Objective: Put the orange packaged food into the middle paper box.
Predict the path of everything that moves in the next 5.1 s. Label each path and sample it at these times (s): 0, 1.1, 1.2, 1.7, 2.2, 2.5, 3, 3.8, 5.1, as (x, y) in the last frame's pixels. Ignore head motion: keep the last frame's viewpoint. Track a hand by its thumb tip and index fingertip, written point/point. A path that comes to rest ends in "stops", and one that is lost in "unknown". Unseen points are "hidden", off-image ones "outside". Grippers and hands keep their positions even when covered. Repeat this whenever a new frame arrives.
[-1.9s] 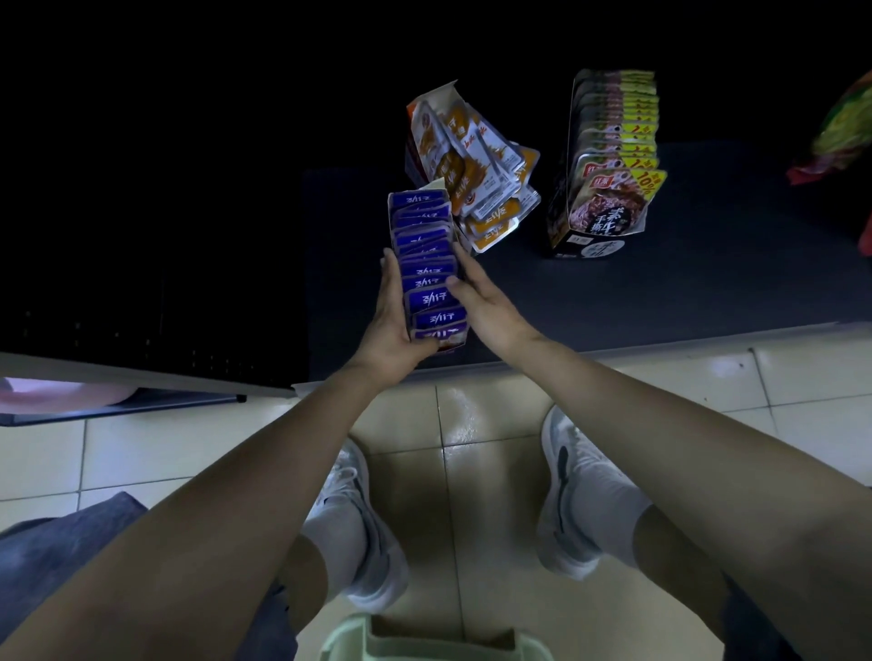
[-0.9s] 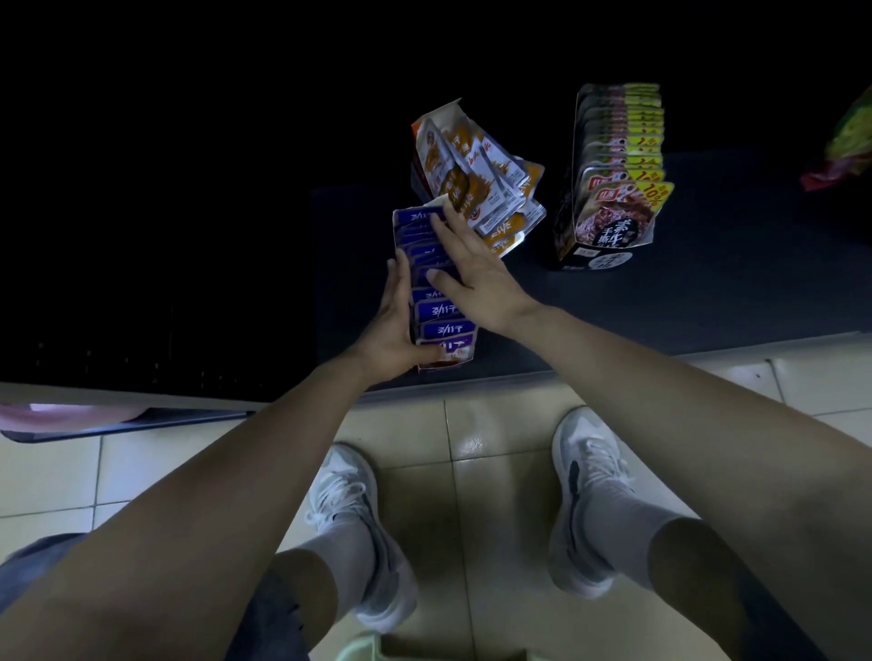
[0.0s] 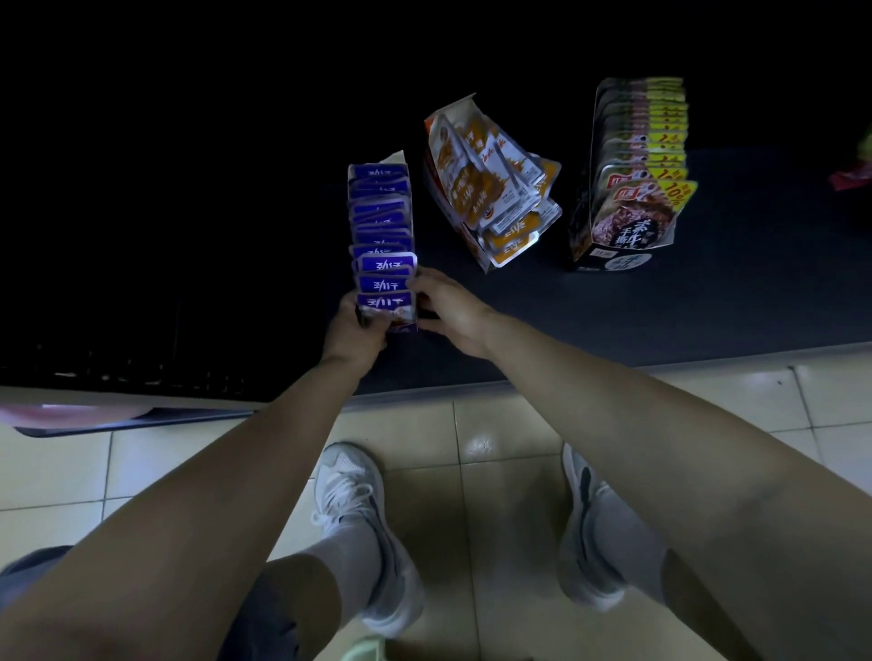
paper box of purple packets: (383, 243) (380, 186) stops
paper box of orange packets: (486, 184) (496, 181) (498, 181) (519, 278) (530, 315) stops
stack of orange snack packets: (476, 172) (476, 172) (476, 172) (476, 172) (484, 277) (483, 272) (483, 264) (483, 243) (495, 239)
left hand: (389, 309)/(372, 292) (458, 240)/(459, 228) (454, 241)/(458, 226) (467, 321)/(464, 318) (488, 323)/(463, 270) (497, 326)/(461, 275) (446, 260)/(451, 270) (462, 265)/(462, 249) (494, 264)/(494, 229)
right hand: (403, 282)/(400, 275) (512, 267)/(520, 237) (504, 259)/(513, 225) (513, 327)/(516, 304) (520, 283)/(514, 284) (509, 285)/(521, 297) (501, 282)/(511, 267) (486, 243)/(488, 228) (484, 230)/(501, 234)

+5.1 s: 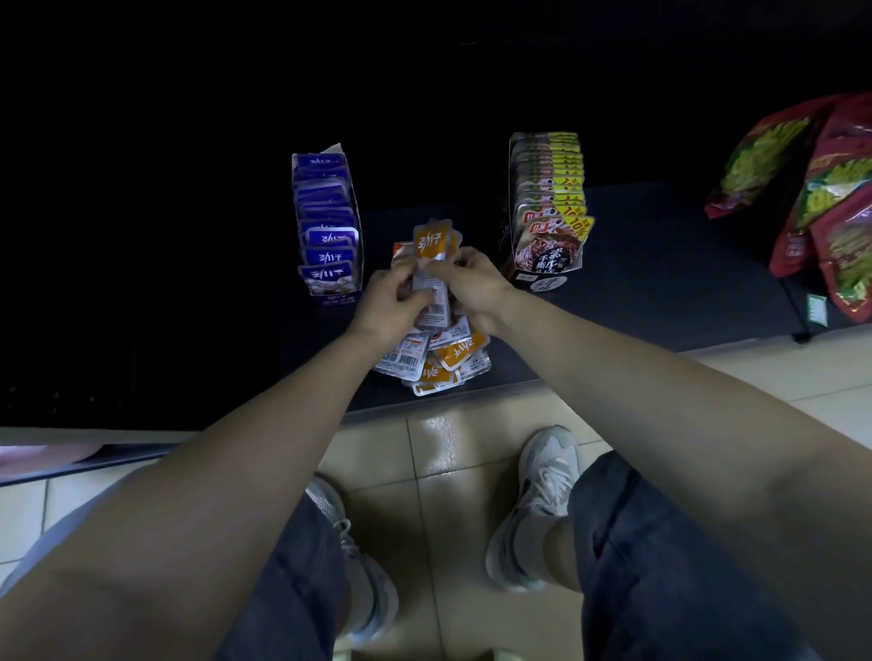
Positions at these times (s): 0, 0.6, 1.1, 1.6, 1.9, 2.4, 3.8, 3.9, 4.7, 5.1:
stack of orange snack packets: (433, 268) (416, 262) (461, 246) (476, 260) (458, 281) (454, 282) (458, 288) (462, 290) (483, 304) (504, 298)
left hand: (430, 291)/(429, 261) (406, 268)/(427, 273) (382, 274)/(390, 277) (410, 328)/(414, 307) (424, 310)/(421, 312) (416, 305)/(419, 292) (422, 291)/(450, 298) (447, 298)/(464, 303) (451, 316)/(419, 295) (432, 301)/(433, 302)
right hand: (420, 263)/(435, 265) (428, 260)/(427, 246) (469, 243)/(469, 241) (482, 250)/(479, 250) (461, 271)/(457, 273) (459, 273)/(451, 271) (466, 278)/(448, 275) (467, 280)/(450, 281) (485, 298)/(477, 293) (505, 286)/(498, 288)

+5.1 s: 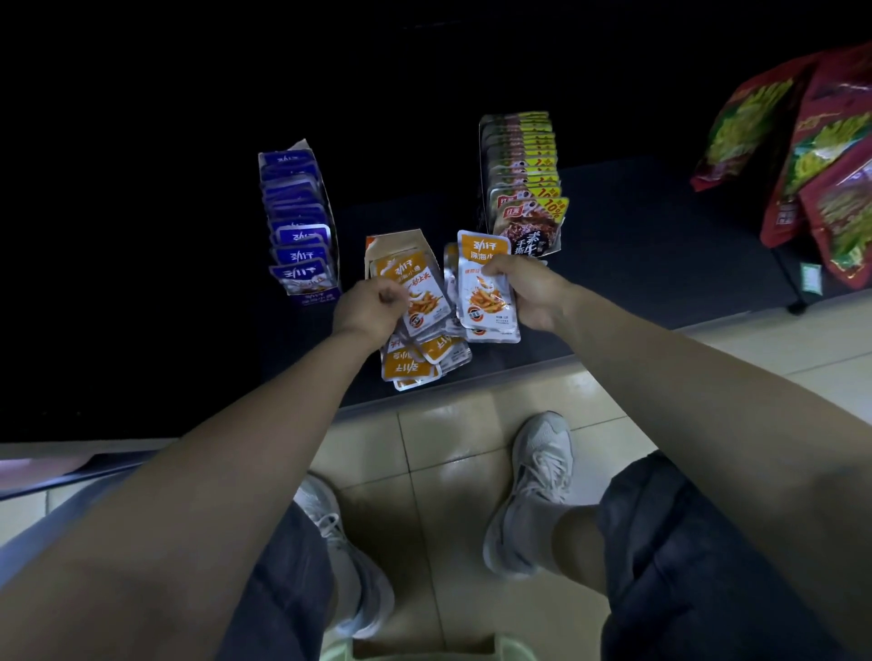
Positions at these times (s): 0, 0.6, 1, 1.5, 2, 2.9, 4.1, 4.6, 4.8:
stack of orange snack packets: (485, 286) (470, 286) (450, 298) (461, 291) (434, 288) (411, 221) (399, 257) (406, 263) (412, 269)
left hand: (407, 294)/(408, 294) (418, 317)/(408, 303) (405, 301)/(405, 289) (402, 287)/(413, 292) (439, 298)/(442, 290) (408, 249)/(381, 206) (389, 275)/(361, 234) (388, 287)/(377, 255) (390, 291)/(385, 252)
right hand: (479, 274)/(472, 276) (463, 274)/(457, 267) (443, 283)/(446, 271) (453, 275)/(451, 278) (427, 273)/(421, 269) (414, 240)/(418, 200) (404, 277)/(399, 248) (418, 280)/(409, 246) (427, 290)/(414, 251)

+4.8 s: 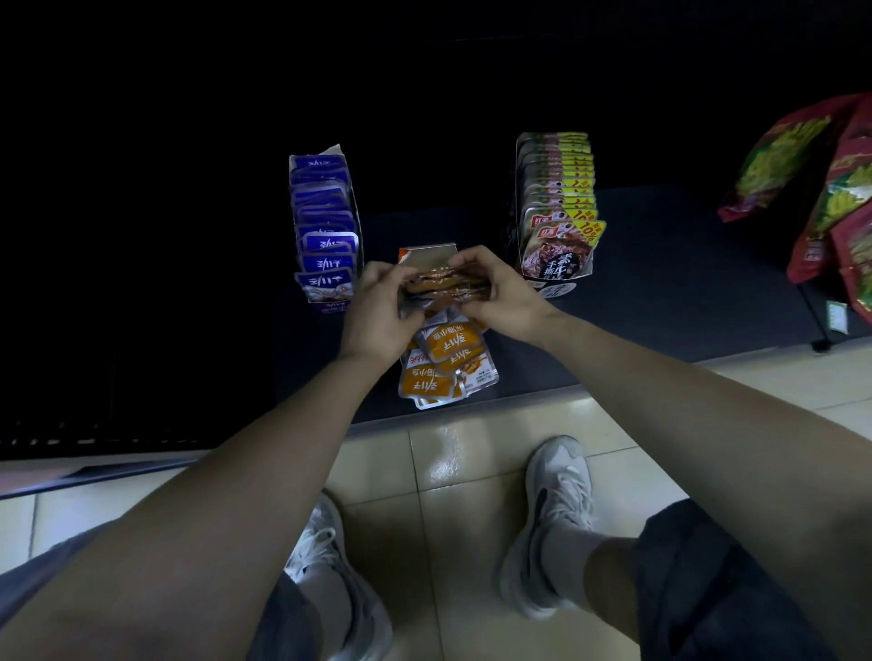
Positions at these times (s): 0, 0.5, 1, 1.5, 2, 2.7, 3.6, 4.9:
stack of orange snack packets: (443, 285) (427, 266) (429, 265) (430, 263) (428, 262) (429, 262) (422, 251) (426, 251)
orange snack packet: hidden hidden hidden (447, 306) (438, 308) (455, 320) (448, 274) (416, 271)
left hand: (418, 306)/(415, 265) (422, 287)/(392, 233) (416, 280)/(416, 243) (418, 279)/(410, 247) (418, 284)/(411, 249) (421, 278)/(407, 248) (412, 274)/(405, 244) (414, 279)/(402, 239)
right hand: (457, 307)/(446, 266) (436, 282)/(441, 251) (470, 296)/(475, 268) (463, 323)/(445, 308) (441, 336)/(430, 310) (483, 322)/(480, 328) (461, 297)/(464, 288) (444, 330)/(439, 329)

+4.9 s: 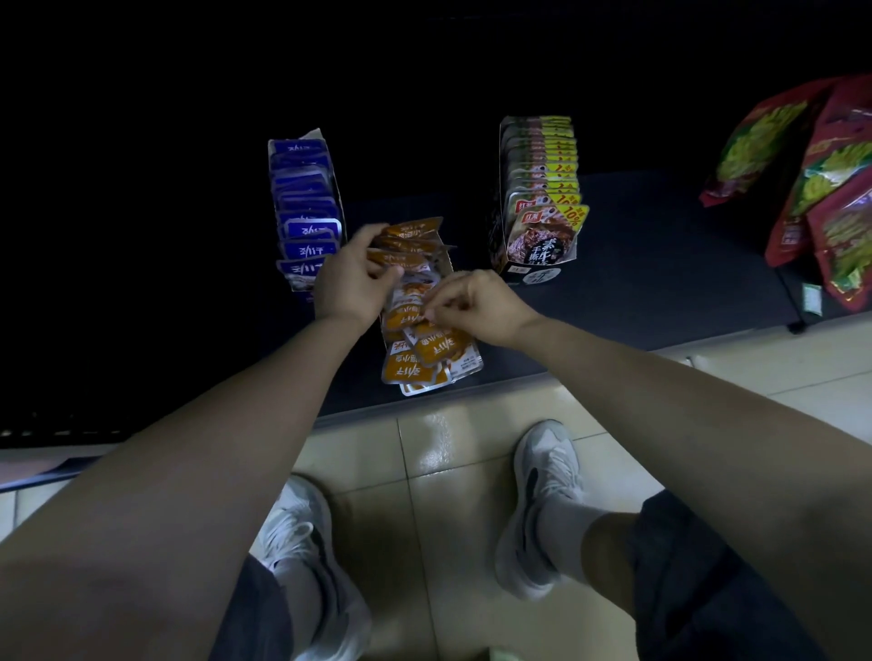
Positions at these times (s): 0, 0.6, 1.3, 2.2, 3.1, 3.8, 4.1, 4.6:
orange snack packet: (437, 337) (461, 328) (473, 295) (465, 268) (425, 266) (433, 262) (433, 257) (435, 253)
orange snack packet: hidden hidden (427, 314) (427, 314) (427, 314) (431, 309) (461, 307) (469, 286)
left hand: (398, 266)/(386, 226) (406, 259)/(387, 221) (401, 247)/(393, 229) (419, 256)/(391, 224) (423, 270)/(391, 225) (415, 253)/(386, 214) stops
right hand: (429, 316)/(424, 316) (471, 341)/(466, 325) (494, 286)/(481, 283) (485, 270)/(476, 256) (444, 269)/(451, 256) (442, 323)/(458, 322) (491, 304)/(490, 301) (502, 271)/(502, 260)

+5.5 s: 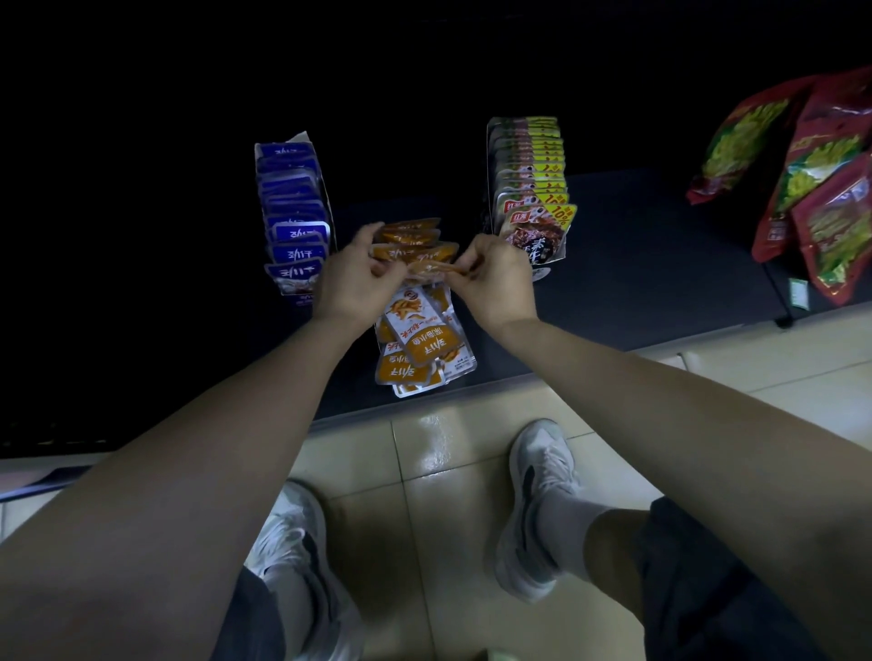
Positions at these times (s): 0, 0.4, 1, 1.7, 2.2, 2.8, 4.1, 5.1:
stack of orange snack packets: (409, 234) (402, 234) (404, 234) (406, 234) (413, 237) (407, 235) (406, 236) (413, 258)
orange snack packet: (431, 271) (413, 272) (414, 270) hidden hidden hidden hidden hidden
orange snack packet: (421, 327) (421, 327) (412, 326) (443, 284) (448, 297) (434, 288) (418, 266) (424, 285)
left hand: (402, 263)/(380, 220) (406, 265)/(373, 224) (412, 266)/(380, 229) (407, 268)/(385, 230) (435, 296)/(382, 222) (413, 282)/(379, 225) (404, 285)/(381, 224) (402, 301)/(407, 248)
right hand: (452, 276)/(462, 274) (439, 274)/(461, 282) (425, 348)/(436, 347) (470, 248)/(469, 250) (476, 259)/(483, 266) (467, 281)/(469, 280) (440, 275)/(454, 258) (440, 344)/(441, 331)

